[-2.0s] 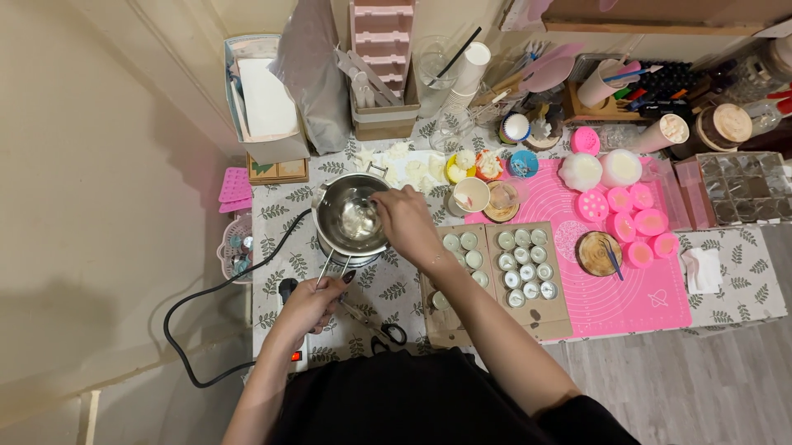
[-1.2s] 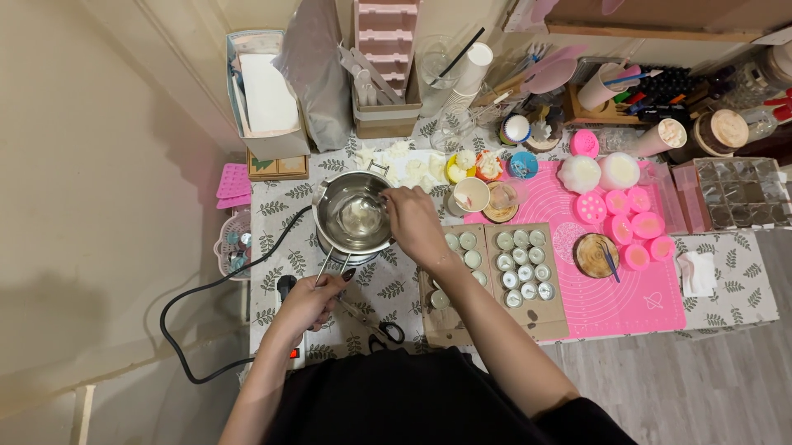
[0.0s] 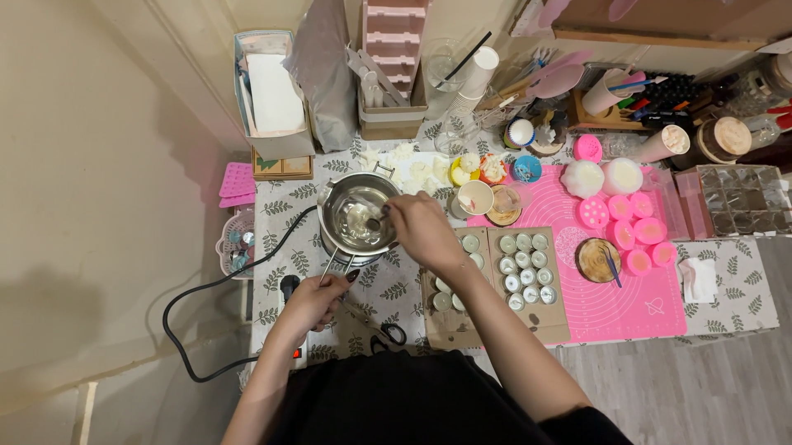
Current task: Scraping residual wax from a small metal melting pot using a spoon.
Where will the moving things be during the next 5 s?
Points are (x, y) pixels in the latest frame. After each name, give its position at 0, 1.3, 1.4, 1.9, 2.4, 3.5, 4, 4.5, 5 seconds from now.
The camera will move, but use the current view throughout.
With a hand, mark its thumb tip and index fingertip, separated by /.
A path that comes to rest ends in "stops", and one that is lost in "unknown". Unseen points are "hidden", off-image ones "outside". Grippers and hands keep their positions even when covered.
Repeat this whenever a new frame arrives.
small metal spoon: (379, 219) (367, 212) (369, 214) (377, 199) (386, 220) (371, 217) (383, 209) (381, 199) (389, 211)
right hand: (391, 211)/(387, 209) (380, 207)/(374, 200) (376, 217)/(371, 208) (390, 199)/(385, 196) (395, 218)/(391, 215) (381, 219)/(374, 214) (395, 210)/(389, 204) (394, 201)/(389, 195) (399, 214)/(394, 210)

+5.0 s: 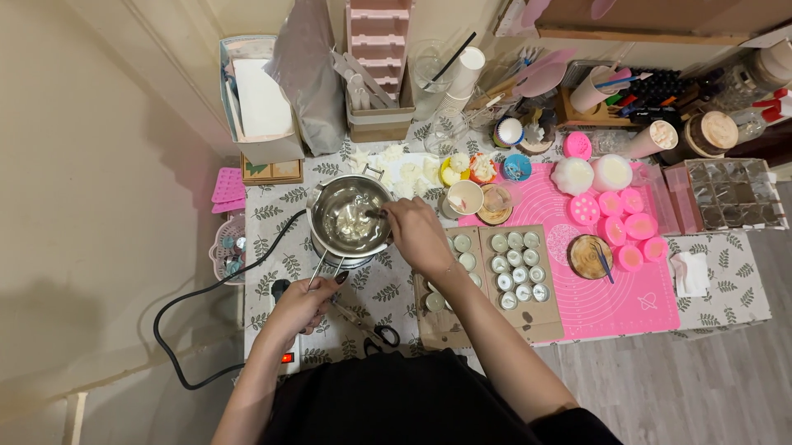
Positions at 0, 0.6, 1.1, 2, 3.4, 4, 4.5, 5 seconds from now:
small metal spoon: (379, 213) (352, 221) (368, 218) (383, 212) (366, 230) (354, 219) (375, 211) (379, 212)
right hand: (388, 215)/(384, 212) (369, 221)/(359, 214) (379, 217)/(373, 212) (391, 210)/(388, 208) (376, 223)/(371, 222) (365, 217)/(358, 211) (387, 210)/(382, 203) (398, 212)/(392, 205)

